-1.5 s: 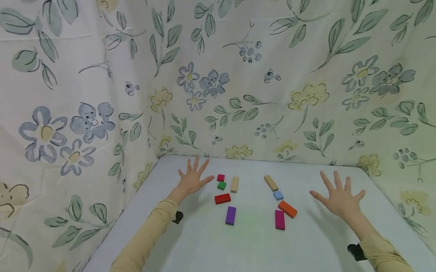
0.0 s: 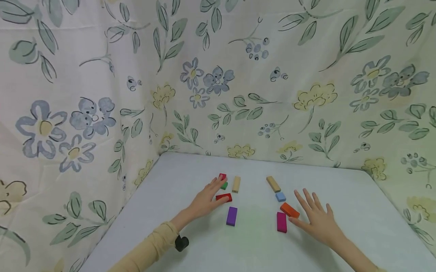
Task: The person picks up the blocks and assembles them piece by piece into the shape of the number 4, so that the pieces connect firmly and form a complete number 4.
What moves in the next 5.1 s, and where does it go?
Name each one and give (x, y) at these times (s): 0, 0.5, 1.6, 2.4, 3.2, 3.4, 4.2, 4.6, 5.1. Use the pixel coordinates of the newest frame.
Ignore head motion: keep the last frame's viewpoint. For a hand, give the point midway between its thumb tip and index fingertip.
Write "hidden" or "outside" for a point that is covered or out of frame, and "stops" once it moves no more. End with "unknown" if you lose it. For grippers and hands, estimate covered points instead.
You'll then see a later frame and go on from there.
purple rectangular block: (232, 216) (232, 216) (232, 216) (232, 216) (233, 216) (232, 217) (234, 215) (237, 212) (245, 210)
left hand: (228, 189) (232, 200) (232, 212) (231, 216) (231, 217) (231, 218) (232, 215) (236, 213) (244, 210)
right hand: (293, 205) (286, 214) unknown

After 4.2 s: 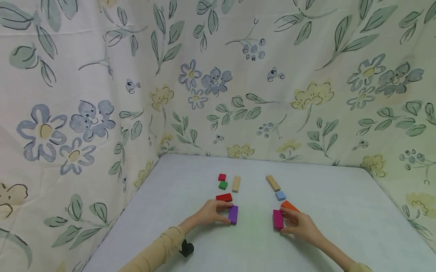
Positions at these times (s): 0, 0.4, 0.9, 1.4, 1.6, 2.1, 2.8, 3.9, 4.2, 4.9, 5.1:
purple rectangular block: (234, 215) (237, 212) (245, 209) (251, 210) (253, 209) stops
magenta rectangular block: (278, 220) (278, 219) (275, 219) (271, 218) (270, 218) (268, 219) (260, 224) (257, 225) stops
left hand: (232, 215) (236, 212) (244, 210) (250, 210) (251, 210) (254, 210) (254, 207) (258, 212) stops
right hand: (281, 222) (280, 221) (279, 220) (274, 219) (273, 219) (270, 220) (263, 224) (259, 226) stops

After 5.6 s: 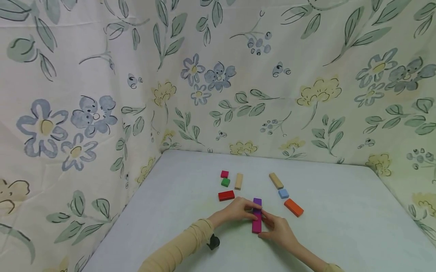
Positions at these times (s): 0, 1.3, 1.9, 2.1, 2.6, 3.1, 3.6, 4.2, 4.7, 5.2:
right hand: (259, 224) (283, 197) (299, 186) (298, 185) (294, 190) (290, 195) (288, 196) (288, 197) (290, 197) (295, 196)

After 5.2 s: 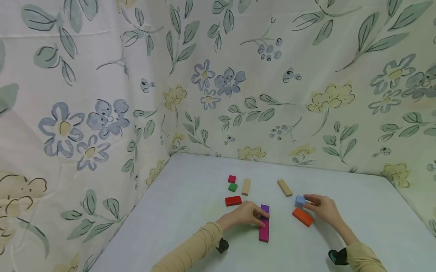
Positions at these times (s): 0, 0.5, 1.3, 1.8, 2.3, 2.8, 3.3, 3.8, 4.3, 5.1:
small light blue square block: (300, 201) (300, 197) (288, 191) (276, 185) (268, 183) (266, 188) (267, 196) (266, 199) stops
right hand: (305, 204) (304, 200) (291, 193) (281, 187) (272, 185) (270, 189) (270, 197) (270, 200) (269, 203) (268, 204)

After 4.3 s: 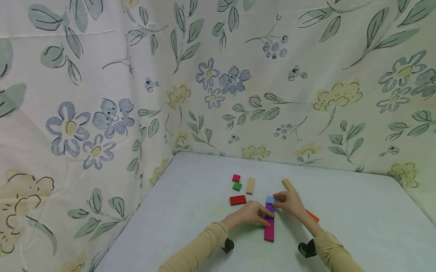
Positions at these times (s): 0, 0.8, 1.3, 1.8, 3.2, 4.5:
right hand: (274, 202) (273, 204) (274, 203) (273, 203) (282, 196) (315, 208)

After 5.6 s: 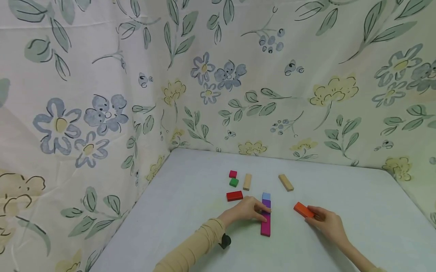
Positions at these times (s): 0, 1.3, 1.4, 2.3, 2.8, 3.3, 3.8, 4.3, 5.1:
orange rectangular block: (304, 211) (305, 204) (305, 202) (295, 194) (288, 191) (283, 193) (282, 194) (281, 197) (281, 199)
right hand: (308, 216) (310, 207) (309, 206) (300, 195) (293, 192) (287, 193) (286, 194) (285, 198) (284, 199)

